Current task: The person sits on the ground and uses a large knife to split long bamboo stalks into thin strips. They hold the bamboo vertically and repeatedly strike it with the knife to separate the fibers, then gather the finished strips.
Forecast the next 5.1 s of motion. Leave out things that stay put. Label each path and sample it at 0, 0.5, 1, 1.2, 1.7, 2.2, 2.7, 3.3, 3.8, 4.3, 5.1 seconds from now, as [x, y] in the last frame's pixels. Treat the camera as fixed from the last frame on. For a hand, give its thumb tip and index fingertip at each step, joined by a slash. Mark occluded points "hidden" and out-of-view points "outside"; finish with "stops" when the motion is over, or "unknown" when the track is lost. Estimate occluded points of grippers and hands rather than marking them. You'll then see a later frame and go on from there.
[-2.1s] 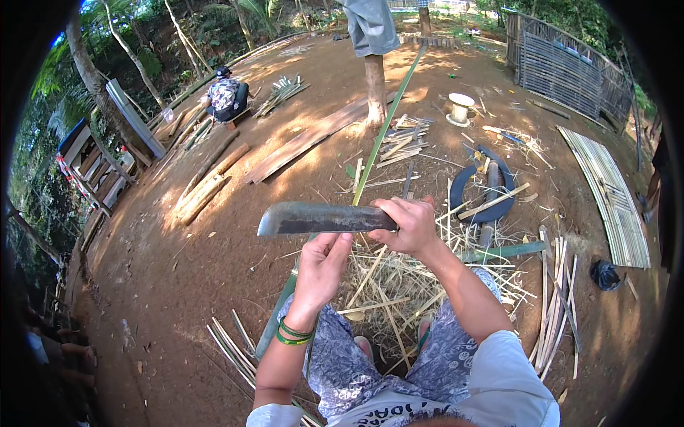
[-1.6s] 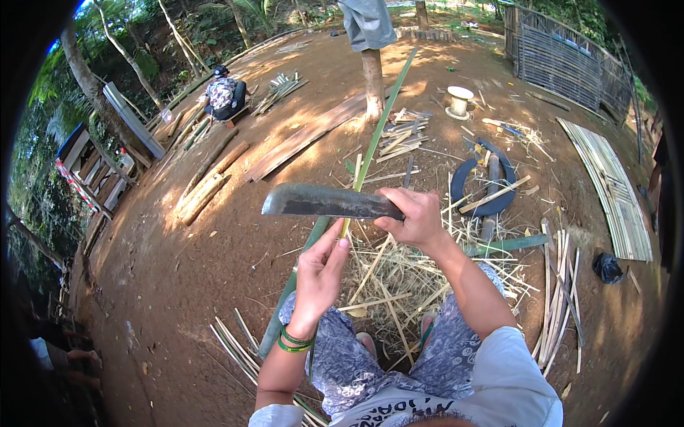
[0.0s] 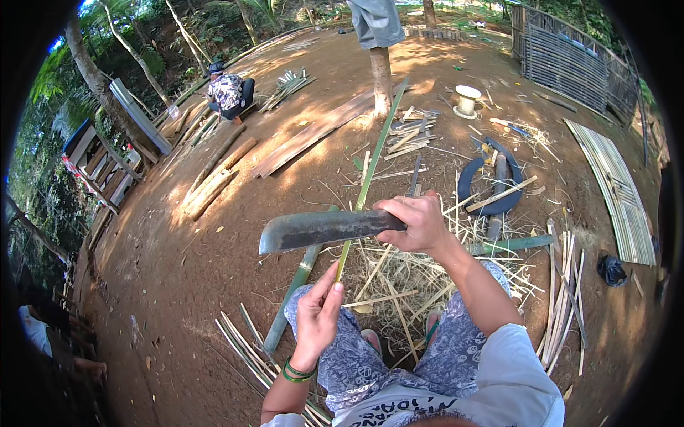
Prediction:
large machete knife with wooden handle: [346, 225] [353, 204] [361, 192] [368, 184] [400, 141] [362, 199] [366, 198] [367, 198] [430, 129] [443, 138] [331, 251]
long thin bamboo strip: [363, 192] [366, 191] [368, 195] [369, 198] [368, 236] [365, 214] [364, 214] [361, 217] [370, 234] [391, 237] [339, 232]
left hand: [341, 288]/[335, 266] [340, 293]/[336, 271] [340, 299]/[336, 277] [341, 303]/[338, 280] [340, 323]/[338, 301] [341, 316]/[340, 294] [334, 320]/[333, 298] [336, 322]/[334, 299] [338, 328]/[334, 306] [350, 319]/[365, 315] [338, 254]/[344, 232]
right hand: [373, 238]/[382, 211] [379, 224]/[388, 200] [387, 213]/[395, 191] [391, 206]/[399, 186] [420, 175]/[423, 169] [390, 212]/[398, 196] [392, 216]/[398, 199] [394, 213]/[402, 202] [421, 173]/[411, 176] [417, 174]/[413, 174] [357, 272]/[360, 242]

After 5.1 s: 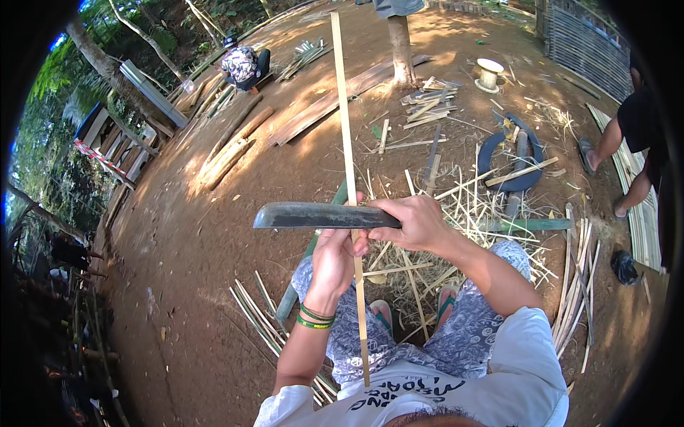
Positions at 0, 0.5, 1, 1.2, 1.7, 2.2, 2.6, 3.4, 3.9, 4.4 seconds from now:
large machete knife with wooden handle: [342, 217] [340, 217] [346, 211] [343, 215] [353, 210] [348, 222] [343, 225] [374, 185] [467, 116] [490, 125]
long thin bamboo strip: [352, 197] [355, 198] [358, 202] [358, 206] [352, 225] [352, 234] [362, 224] [357, 266] [363, 285] [384, 267]
left hand: [350, 220]/[357, 198] [352, 223]/[359, 198] [350, 230]/[364, 222] [349, 234]/[363, 225] [343, 260]/[352, 233] [344, 263]/[358, 248] [353, 265]/[363, 242] [340, 315]/[348, 288] [342, 334]/[353, 318] [337, 314]/[334, 315]
right hand: [368, 240]/[373, 208] [368, 236]/[374, 203] [373, 226]/[380, 192] [371, 231]/[377, 198] [380, 219]/[389, 191] [379, 239]/[384, 210] [371, 245]/[382, 202] [403, 194]/[412, 169] [453, 151]/[443, 155] [458, 169]/[455, 154]

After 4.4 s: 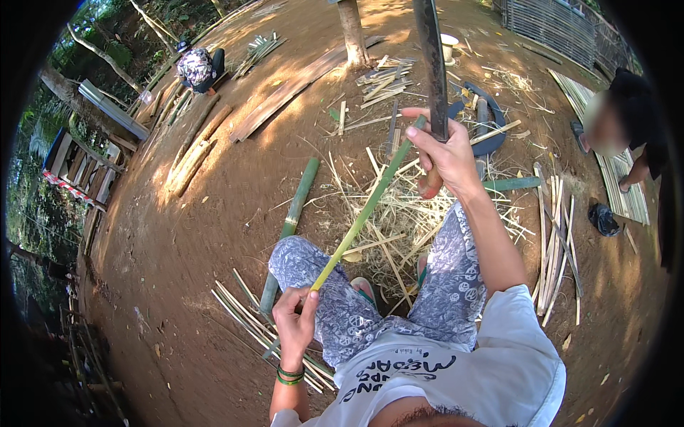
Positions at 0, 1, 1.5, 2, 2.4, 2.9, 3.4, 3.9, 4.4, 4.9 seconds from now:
large machete knife with wooden handle: [436, 85] [528, 146] [432, 252] [431, 248] [422, 257] [431, 249] [453, 226] [431, 236] [427, 242] [423, 247]
long thin bamboo strip: [351, 237] [409, 266] [416, 281] [416, 283] [417, 277] [405, 299] [381, 327] [409, 282] [404, 293] [386, 312]
left hand: [314, 293]/[311, 295] [381, 307]/[392, 297] [418, 285]/[426, 270] [420, 284]/[428, 271] [420, 280]/[427, 268] [394, 318]/[402, 299] [356, 356]/[364, 342] [409, 289]/[415, 274] [388, 317]/[395, 301] [369, 338]/[378, 321]
right hand: [409, 131]/[405, 117] [494, 169]/[492, 161] [442, 275]/[465, 232] [442, 271]/[465, 229] [438, 275]/[463, 232] [444, 269]/[467, 229] [464, 252]/[474, 227] [445, 257]/[464, 221] [442, 262]/[467, 222] [437, 267]/[463, 225]

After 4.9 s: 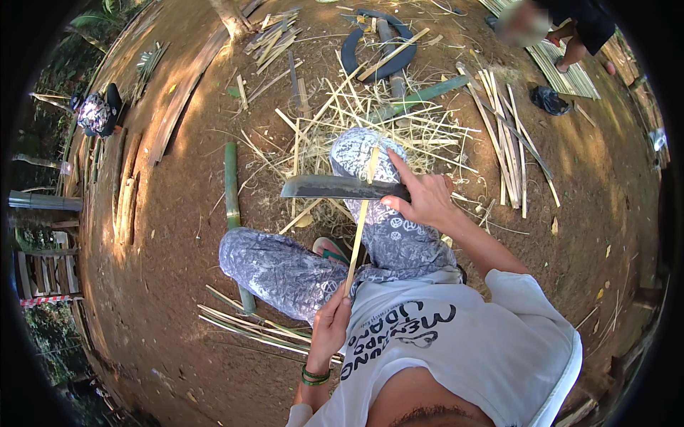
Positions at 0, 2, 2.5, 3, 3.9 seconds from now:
large machete knife with wooden handle: [358, 189] [493, 108] [508, 119] [492, 123] [358, 172]
long thin bamboo strip: [352, 269] [343, 246] [363, 242] [288, 201] [204, 219]
left hand: [346, 302]/[348, 281] [266, 314]/[252, 309] [258, 325]/[252, 327] [251, 300]/[259, 303] [296, 220]/[294, 213]
right hand: [382, 203]/[393, 149] [472, 123]/[465, 119] [497, 117]/[490, 113] [484, 120]/[481, 122] [367, 220]/[364, 210]

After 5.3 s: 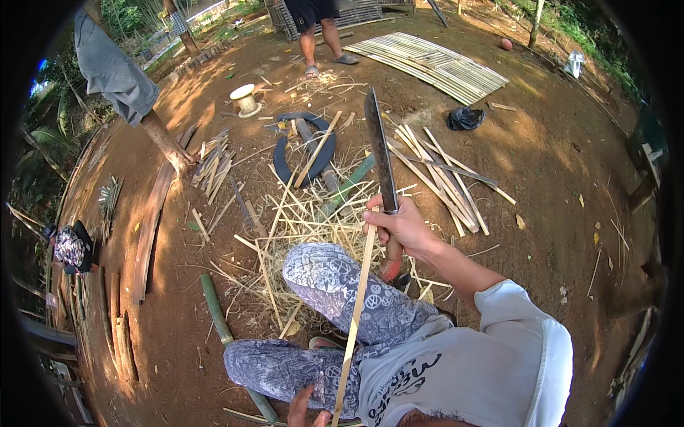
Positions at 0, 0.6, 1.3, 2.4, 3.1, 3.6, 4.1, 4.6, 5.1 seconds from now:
large machete knife with wooden handle: [386, 179] [363, 174] [335, 227] [314, 267] [311, 255] [310, 280] [310, 274] [313, 245] [311, 273]
long thin bamboo strip: [355, 320] [298, 258] [317, 284] [329, 282] [333, 290] [325, 287] [327, 304] [337, 329] [327, 294]
left hand: [323, 406]/[302, 385] [327, 354]/[326, 338] [315, 285]/[322, 269] [332, 298]/[331, 280] [336, 310]/[330, 290] [328, 299]/[323, 281] [331, 324]/[325, 304] [345, 377]/[337, 357] [334, 324]/[325, 302]
right hand: [364, 216]/[367, 210] [365, 199]/[358, 194] [361, 249]/[355, 240] [340, 273]/[334, 236] [338, 267]/[333, 235] [337, 279]/[328, 240] [336, 278]/[327, 238] [340, 257]/[340, 231] [339, 278]/[332, 240]

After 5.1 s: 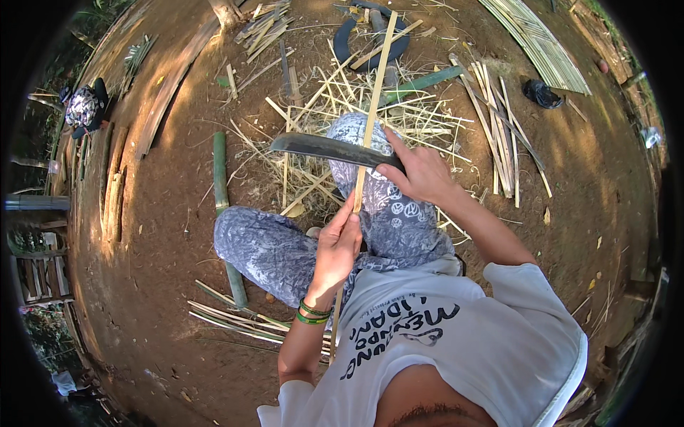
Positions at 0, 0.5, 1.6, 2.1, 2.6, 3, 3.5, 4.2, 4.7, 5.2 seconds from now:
large machete knife with wooden handle: [351, 154] [344, 163] [359, 132] [354, 148] [352, 152] [350, 158] [358, 147] [361, 138] [355, 166] [352, 173]
long thin bamboo strip: [360, 184] [360, 179] [356, 223] [349, 203] [355, 200] [355, 199] [356, 213] [354, 233] [355, 227] [346, 245]
left hand: [356, 219]/[354, 192] [356, 218]/[354, 194] [343, 301]/[340, 277] [352, 203]/[353, 185] [359, 190]/[363, 174] [358, 198]/[358, 177] [357, 226]/[357, 204] [352, 256]/[350, 237] [350, 270]/[346, 250] [340, 290]/[336, 270]
right hand: [380, 170]/[388, 127] [377, 178]/[387, 130] [386, 158]/[394, 124] [381, 167]/[389, 125] [381, 169]/[394, 124] [381, 172]/[390, 123] [389, 163]/[395, 124] [389, 160]/[396, 122] [382, 178]/[394, 127] [379, 185]/[393, 130]

